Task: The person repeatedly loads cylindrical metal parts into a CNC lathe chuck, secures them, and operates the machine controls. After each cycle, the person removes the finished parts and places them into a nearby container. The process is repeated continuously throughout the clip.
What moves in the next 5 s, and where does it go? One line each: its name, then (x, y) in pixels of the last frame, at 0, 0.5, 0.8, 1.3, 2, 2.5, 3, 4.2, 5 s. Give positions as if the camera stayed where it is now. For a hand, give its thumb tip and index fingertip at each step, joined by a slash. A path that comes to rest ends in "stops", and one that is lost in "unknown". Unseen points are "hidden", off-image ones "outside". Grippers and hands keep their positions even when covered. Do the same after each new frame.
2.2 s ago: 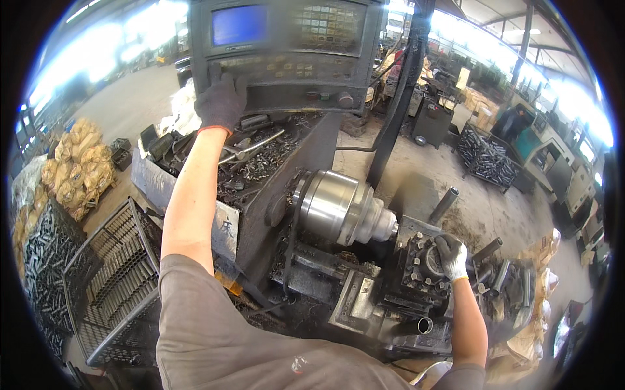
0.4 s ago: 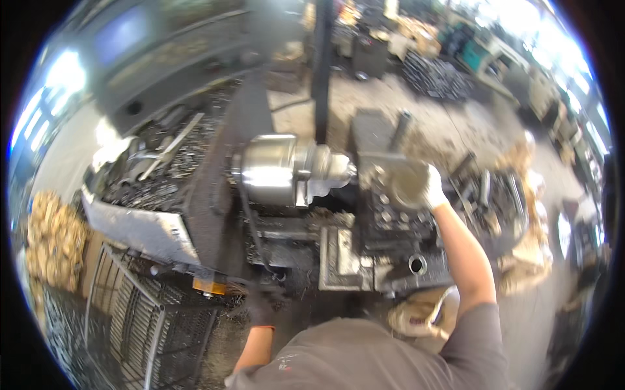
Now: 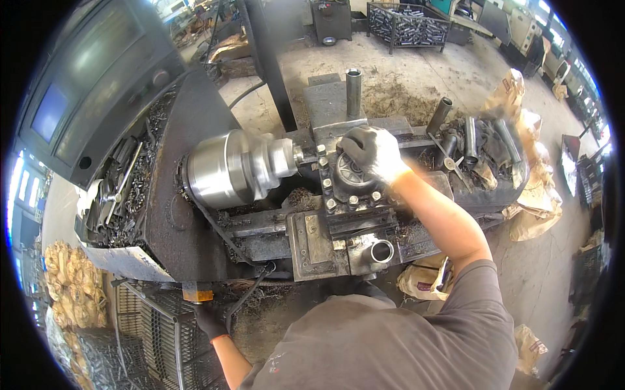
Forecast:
shiny steel tube: (298, 155) (298, 155) (294, 153) (376, 172) (477, 204) hidden hidden hidden hidden
shiny steel tube: (377, 253) (377, 253) (377, 253) (377, 253) (377, 253) (377, 253) (353, 236) (325, 153) (305, 151)
left hand: (202, 302)/(202, 302) (285, 248)/(276, 239) (297, 203)/(288, 176) (303, 163)/(298, 137) (300, 168)/(294, 140) (383, 271)/(375, 241) (366, 213)/(368, 214) (241, 163)/(224, 135) (197, 310)/(208, 302)
right hand: (342, 141)/(349, 143) (301, 155)/(304, 147) (302, 169)/(305, 158) (311, 157)/(307, 164) (476, 229)/(477, 215) (481, 227)/(483, 221) (432, 189)/(423, 168) (353, 150)/(349, 149) (317, 170)/(317, 172)

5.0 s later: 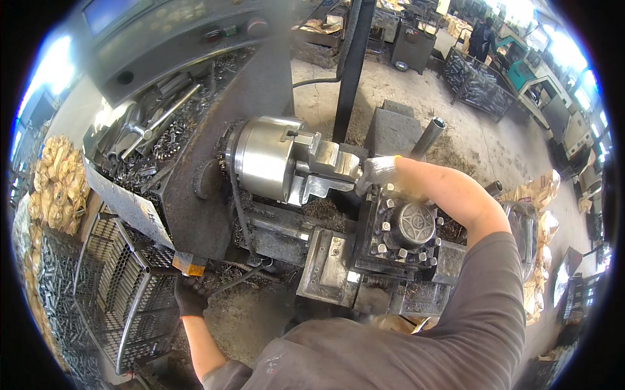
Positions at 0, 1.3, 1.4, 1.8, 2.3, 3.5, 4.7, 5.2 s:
left hand: (177, 273)/(191, 270) (227, 65)/(217, 28) (228, 61)/(214, 24) (271, 273)/(267, 272) (245, 334)/(240, 332) (257, 319)/(258, 314) (257, 324)/(259, 318) (258, 319)/(258, 317)
right hand: (361, 194)/(359, 195) (415, 185)/(420, 183) (419, 181)/(421, 180) (415, 173)/(417, 173) (411, 169)/(413, 169) (410, 168)/(410, 171) (412, 169)/(412, 169) (409, 164)/(412, 166)

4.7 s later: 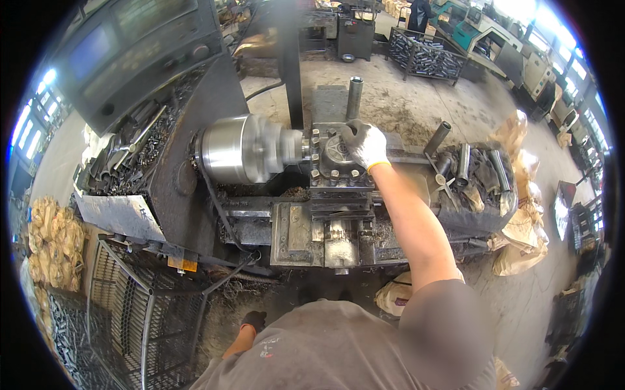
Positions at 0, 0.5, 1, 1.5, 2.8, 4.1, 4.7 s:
left hand: (263, 323)/(263, 317) (262, 318)/(262, 316) (233, 267)/(231, 263) (208, 52)/(195, 55) (132, 50)/(120, 53) (235, 211)/(235, 201) (181, 279)/(177, 277)
right hand: (344, 127)/(348, 129) (341, 124)/(349, 127) (352, 128)/(355, 128) (355, 134)/(359, 133) (370, 139)/(372, 138) (372, 137)/(373, 135) (356, 138)/(360, 141)

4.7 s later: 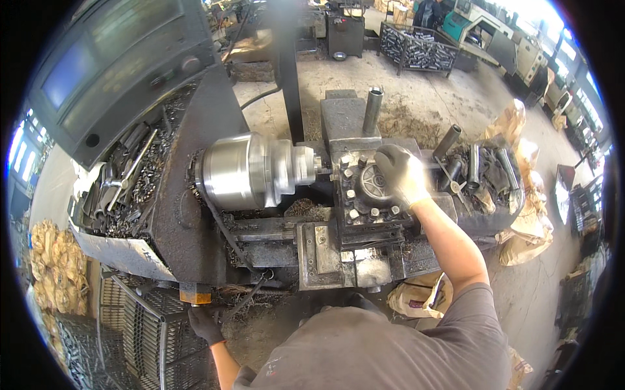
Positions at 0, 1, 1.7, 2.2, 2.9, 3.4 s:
shiny steel tube: (318, 164) (319, 165) (454, 179) hidden hidden hidden
shiny steel tube: (372, 112) (372, 112) (372, 112) (362, 116) (346, 132) (337, 159)
left hand: (195, 308)/(190, 305) (316, 187)/(317, 156) (319, 157)/(312, 135) (370, 105)/(355, 91) (322, 122)/(289, 91) (264, 303)/(265, 304)
right hand: (377, 154)/(379, 155) (323, 171)/(320, 175) (451, 208)/(450, 187) (464, 290)/(468, 293) (373, 144)/(374, 130) (362, 166)/(363, 163)

